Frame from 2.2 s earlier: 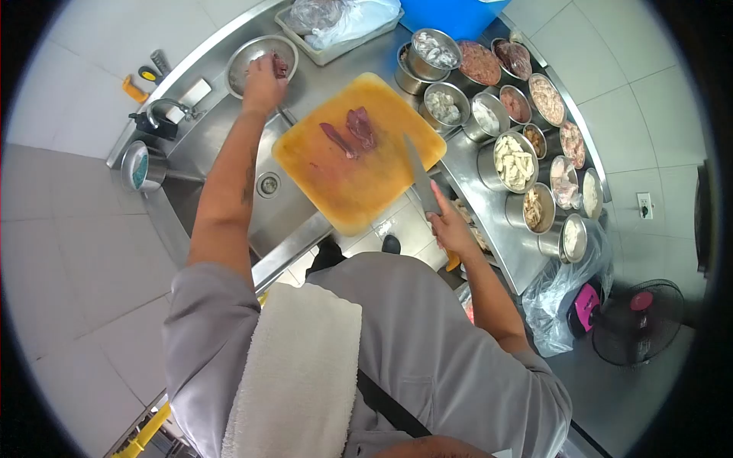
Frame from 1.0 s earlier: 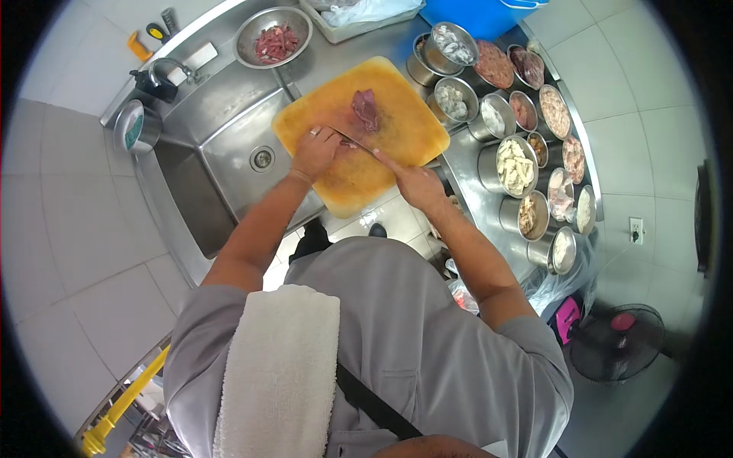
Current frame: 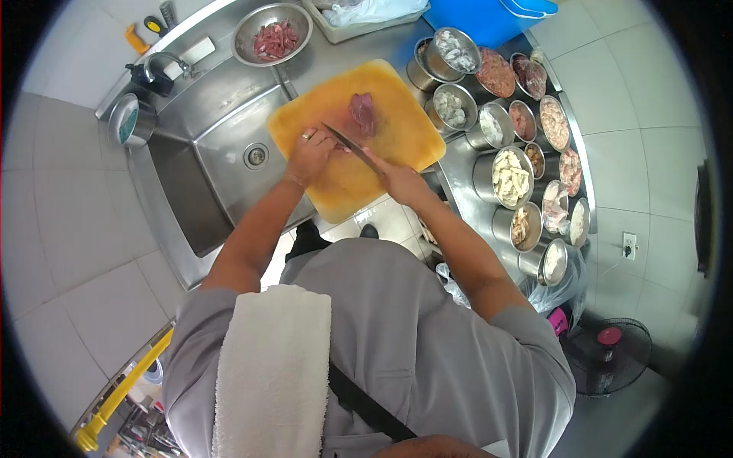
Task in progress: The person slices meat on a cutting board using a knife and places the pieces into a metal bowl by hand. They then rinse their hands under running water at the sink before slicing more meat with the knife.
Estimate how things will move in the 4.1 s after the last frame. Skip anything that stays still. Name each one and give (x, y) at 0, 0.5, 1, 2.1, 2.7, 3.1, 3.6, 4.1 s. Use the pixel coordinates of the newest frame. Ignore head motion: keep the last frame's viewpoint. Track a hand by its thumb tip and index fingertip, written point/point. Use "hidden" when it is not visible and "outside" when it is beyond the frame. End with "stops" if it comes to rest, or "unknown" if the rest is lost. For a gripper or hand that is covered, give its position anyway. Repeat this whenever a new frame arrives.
kitchen knife with orange handle: (356, 150) (349, 150) (333, 138) (323, 135) (413, 151) (420, 170) (438, 168) (419, 162)
long strip of raw meat: (337, 147) (329, 144) (326, 142) hidden (366, 130) (362, 135) (298, 58) hidden
left hand: (330, 149)/(334, 143) (324, 145)/(327, 140) (326, 147)/(327, 142) (320, 145)/(321, 141) (352, 133)/(360, 127) (353, 150)/(355, 143) (299, 54)/(296, 46) (335, 90)/(334, 91)
right hand: (383, 176)/(367, 148) (391, 185)/(366, 155) (368, 172)/(347, 144) (360, 169)/(340, 142) (412, 187)/(425, 153) (417, 205)/(432, 174) (433, 205)/(448, 174) (415, 202)/(430, 171)

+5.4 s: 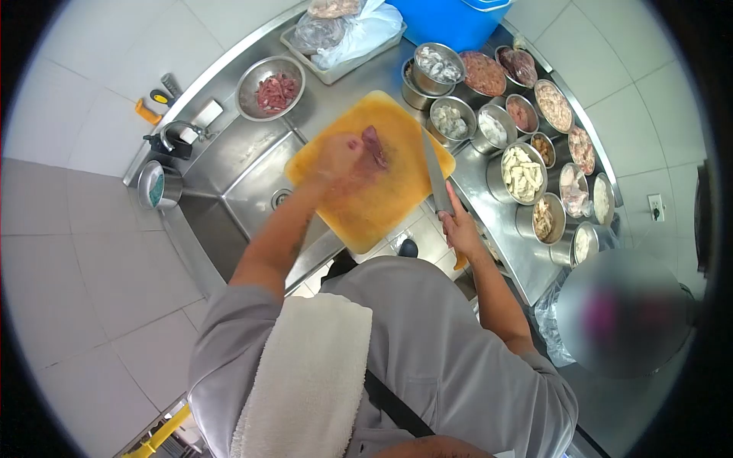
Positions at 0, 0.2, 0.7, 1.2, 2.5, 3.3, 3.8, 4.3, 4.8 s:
kitchen knife with orange handle: (438, 180) (443, 186) (451, 193) (439, 184) (402, 166) (375, 180) (356, 175) (400, 173) (357, 188)
small piece of raw meat: (368, 147) (369, 145) (343, 154) (345, 152) (347, 173) (352, 183) (349, 182) (350, 184) (335, 187)
left hand: (359, 147)/(359, 145) (367, 150)/(367, 145) (332, 115)/(333, 113) (345, 154)/(344, 153) (347, 179)/(346, 173) (344, 189)/(343, 184) (351, 188)/(350, 182) (347, 193)/(346, 187) (332, 188)/(331, 184)
right hand: (442, 216)/(449, 183) (448, 221)/(456, 189) (454, 231)/(463, 199) (443, 220)/(451, 189) (421, 194)/(413, 163) (420, 199)/(390, 179) (403, 191)/(373, 176) (432, 197)/(411, 172) (404, 206)/(372, 187)

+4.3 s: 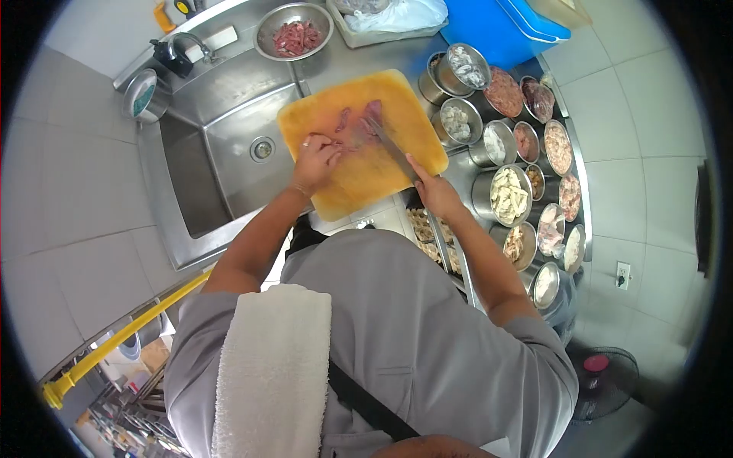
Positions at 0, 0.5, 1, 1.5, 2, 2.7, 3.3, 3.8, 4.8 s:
kitchen knife with orange handle: (395, 152) (347, 152) (333, 141) (342, 151) (331, 143) (415, 160) (425, 164) (428, 172) (294, 166)
small piece of raw meat: (342, 147) (326, 145) (322, 141) (322, 144) (317, 140) (374, 123) (322, 59) hidden hidden
thick chunk of raw meat: (373, 112) (373, 112) (373, 112) (373, 112) (373, 112) (373, 112) (373, 112) (375, 117) (219, 102)
left hand: (336, 155)/(336, 149) (321, 146)/(322, 141) (320, 146)/(322, 142) (316, 144)/(316, 143) (314, 144)/(318, 142) (368, 123)/(369, 111) (333, 62)/(333, 62) (376, 117)/(390, 110) (220, 105)/(222, 102)
right hand: (418, 187)/(406, 155) (388, 186)/(363, 157) (367, 170)/(348, 145) (381, 186)/(358, 155) (366, 174)/(345, 147) (416, 197)/(427, 166) (421, 201)/(435, 172) (422, 209)/(439, 180) (289, 189)/(298, 153)

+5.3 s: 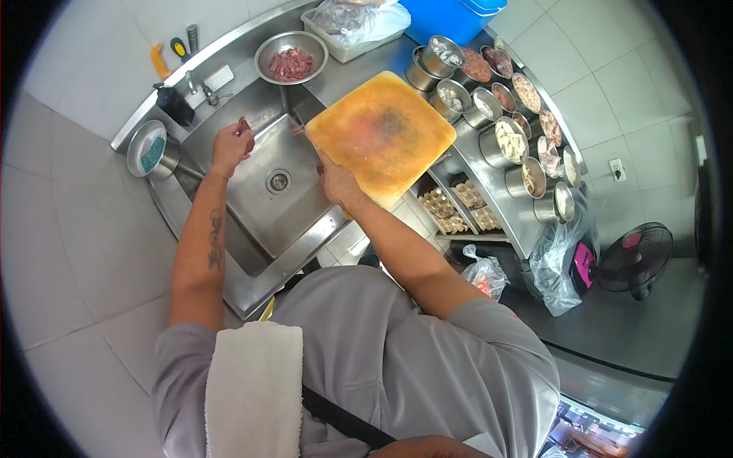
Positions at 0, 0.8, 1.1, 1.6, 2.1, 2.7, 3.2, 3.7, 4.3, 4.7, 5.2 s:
kitchen knife with orange handle: (314, 147) (410, 130) (416, 142) (411, 151) (408, 155) (401, 144) (400, 146) (396, 151) (421, 151) (401, 139) (388, 134)
thick chunk of raw meat: (244, 131) (358, 134) (381, 128) (386, 135) (382, 134) (382, 131) (382, 134) stops
left hand: (252, 132)/(253, 133) (362, 133)/(359, 130) (388, 126)/(385, 128) (380, 132)/(384, 125) (381, 134)/(382, 130) (382, 133)/(384, 128) (381, 131)/(382, 129) (377, 134)/(376, 134) (378, 137)/(377, 132) (384, 141)/(385, 132) (374, 141)/(375, 137)
right hand: (324, 168)/(328, 140) (419, 159)/(417, 144) (430, 166)/(426, 156) (425, 176)/(420, 156) (420, 180)/(417, 160) (414, 169)/(411, 150) (412, 169)/(407, 149) (411, 175)/(404, 149) (439, 181)/(434, 153) (432, 175)/(415, 145) (416, 170)/(402, 142)

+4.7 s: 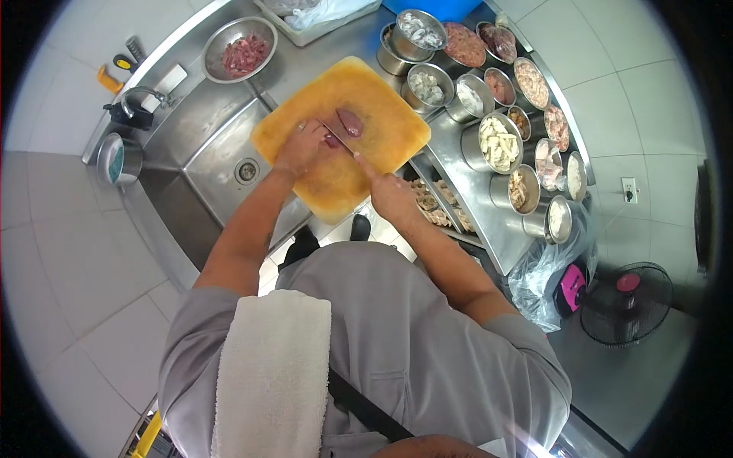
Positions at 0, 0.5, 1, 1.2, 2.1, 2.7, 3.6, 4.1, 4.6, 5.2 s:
kitchen knife with orange handle: (346, 145) (336, 136) (338, 144) (336, 140) (340, 149) (340, 179) (359, 156) (345, 156) (331, 144) (343, 158)
thick chunk of raw meat: (330, 139) (331, 140) (331, 142) (331, 142) (330, 144) (350, 137) (334, 103) (328, 150) stops
left hand: (331, 145)/(332, 134) (322, 143)/(324, 138) (324, 144)/(326, 140) (329, 147)/(325, 141) (325, 148)/(322, 142) (357, 138)/(355, 135) (347, 108)/(345, 104) (317, 151)/(316, 145) stops
right hand: (381, 190)/(363, 153) (368, 178)/(352, 146) (371, 188)/(352, 154) (369, 181)/(353, 149) (367, 182)/(352, 153) (356, 204)/(345, 173) (376, 185)/(365, 154) (388, 191)/(365, 160) (371, 177)/(348, 150) (386, 185)/(358, 159)

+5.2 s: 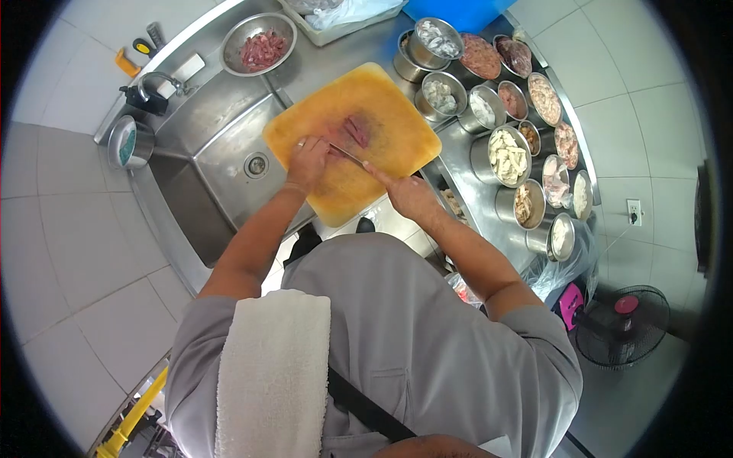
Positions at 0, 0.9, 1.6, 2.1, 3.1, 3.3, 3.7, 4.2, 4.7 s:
kitchen knife with orange handle: (353, 159) (417, 157) (421, 165) (408, 156) (405, 154) (406, 152) (380, 149) (368, 152) (324, 182)
thick chunk of raw meat: (334, 151) (366, 139) (318, 88) hidden hidden hidden hidden hidden hidden
left hand: (327, 151)/(328, 147) (357, 146)/(373, 131) (332, 92)/(332, 86) (310, 80)/(303, 64) (271, 27)/(267, 22) (257, 51)/(244, 40) (193, 108)/(196, 105) (187, 103)/(194, 98) (195, 125)/(196, 131)
right hand: (392, 190)/(367, 161) (423, 196)/(428, 159) (423, 205)/(433, 171) (411, 196)/(421, 163) (410, 191)/(418, 157) (413, 190)/(418, 157) (378, 195)/(385, 169) (358, 189)/(370, 169) (323, 230)/(333, 204)

